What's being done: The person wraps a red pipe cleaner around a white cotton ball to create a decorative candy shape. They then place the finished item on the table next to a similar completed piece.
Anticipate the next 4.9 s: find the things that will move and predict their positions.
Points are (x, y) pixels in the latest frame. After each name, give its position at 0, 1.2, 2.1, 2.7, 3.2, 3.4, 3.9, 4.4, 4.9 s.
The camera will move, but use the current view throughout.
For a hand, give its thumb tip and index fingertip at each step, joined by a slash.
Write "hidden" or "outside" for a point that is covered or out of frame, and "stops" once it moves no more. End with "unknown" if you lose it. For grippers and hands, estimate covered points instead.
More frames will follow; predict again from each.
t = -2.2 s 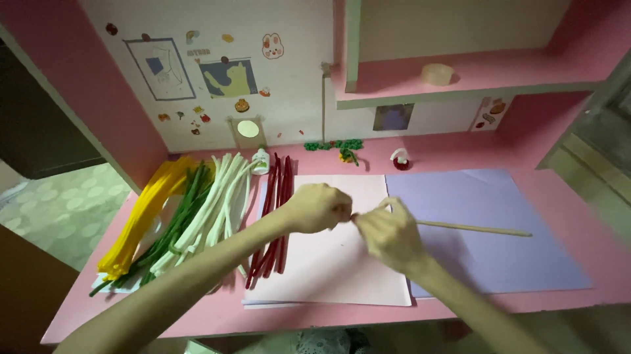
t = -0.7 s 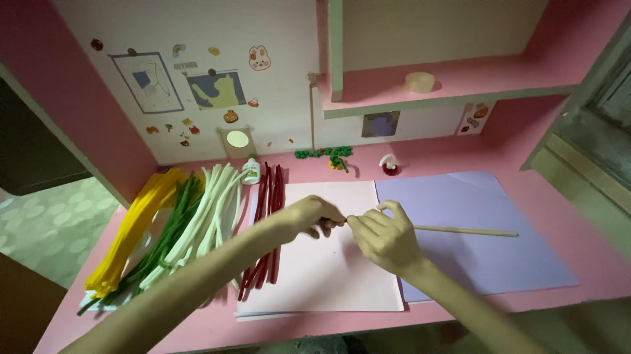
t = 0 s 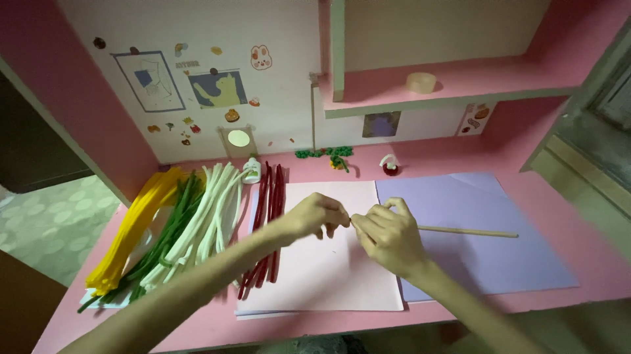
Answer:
red pipe cleaner with white ball: (350, 219) (381, 237) (378, 246) (357, 223) (393, 253) (380, 233) (392, 247) (385, 240) (377, 233)
left hand: (346, 218)/(347, 226) (346, 207)/(347, 204) (346, 208)/(348, 203) (353, 224)/(349, 222) (345, 218)/(343, 223) (352, 223)/(348, 226) (349, 222)/(351, 215) (348, 224)/(349, 238) (351, 221)/(350, 217)
right hand: (362, 225)/(351, 219) (365, 213)/(358, 221) (357, 214)/(352, 219) (364, 226)/(362, 228) (364, 222)/(358, 226) (359, 225)/(361, 230) (365, 214)/(359, 224) (359, 231)/(361, 238) (363, 221)/(359, 228)

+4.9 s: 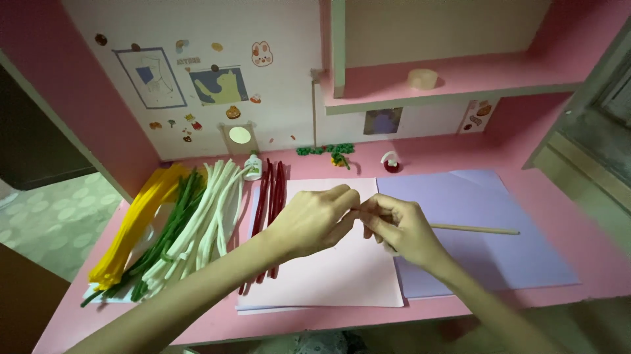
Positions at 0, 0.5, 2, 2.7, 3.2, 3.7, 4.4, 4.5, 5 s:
red pipe cleaner with white ball: (377, 228) (375, 229) (375, 221) (374, 215) (364, 210) (362, 212) (360, 210) (363, 205) (363, 221)
left hand: (351, 216)/(350, 212) (346, 212)/(349, 221) (354, 207)/(351, 203) (352, 192)/(358, 192) (354, 194)/(358, 194) (350, 186)/(362, 186) (347, 189)/(356, 183) (340, 192)/(350, 189) (351, 201)/(352, 201)
right hand: (363, 216)/(358, 222) (361, 217)/(355, 218) (358, 206)/(353, 214) (353, 196)/(351, 201) (356, 199)/(352, 201) (358, 200)/(355, 211) (356, 198)/(349, 203) (360, 195)/(354, 198) (357, 210)/(355, 219)

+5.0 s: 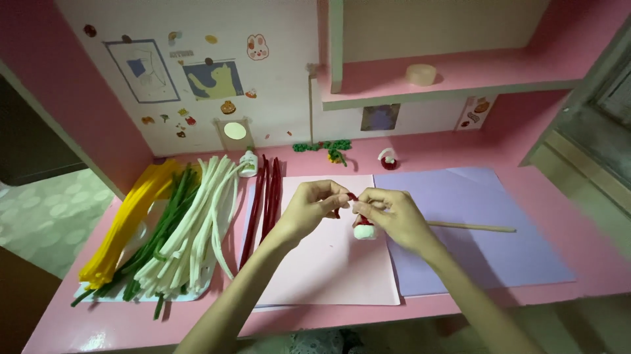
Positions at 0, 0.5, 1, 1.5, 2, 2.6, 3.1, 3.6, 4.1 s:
red pipe cleaner with white ball: (361, 219) (366, 202) (384, 202) (404, 158) (409, 155) (408, 151) (444, 168) (493, 193) (510, 203)
white pipe cleaner with red ball: (387, 159) (387, 159) (387, 159) (387, 159) (387, 159) (385, 158) (415, 169) (445, 189) (483, 189)
left hand: (349, 199)/(350, 198) (341, 193)/(342, 198) (360, 195)/(361, 198) (368, 177)/(368, 161) (377, 154)/(381, 152) (381, 153)/(381, 144) (406, 160)/(412, 158) (444, 178)/(448, 175) (486, 176)/(493, 176)
right hand: (356, 208)/(353, 217) (366, 192)/(365, 189) (387, 193)/(386, 189) (408, 154)/(410, 144) (411, 148)/(418, 143) (407, 152)/(414, 147) (448, 169)/(451, 166) (495, 194)/(499, 190) (512, 207)/(518, 205)

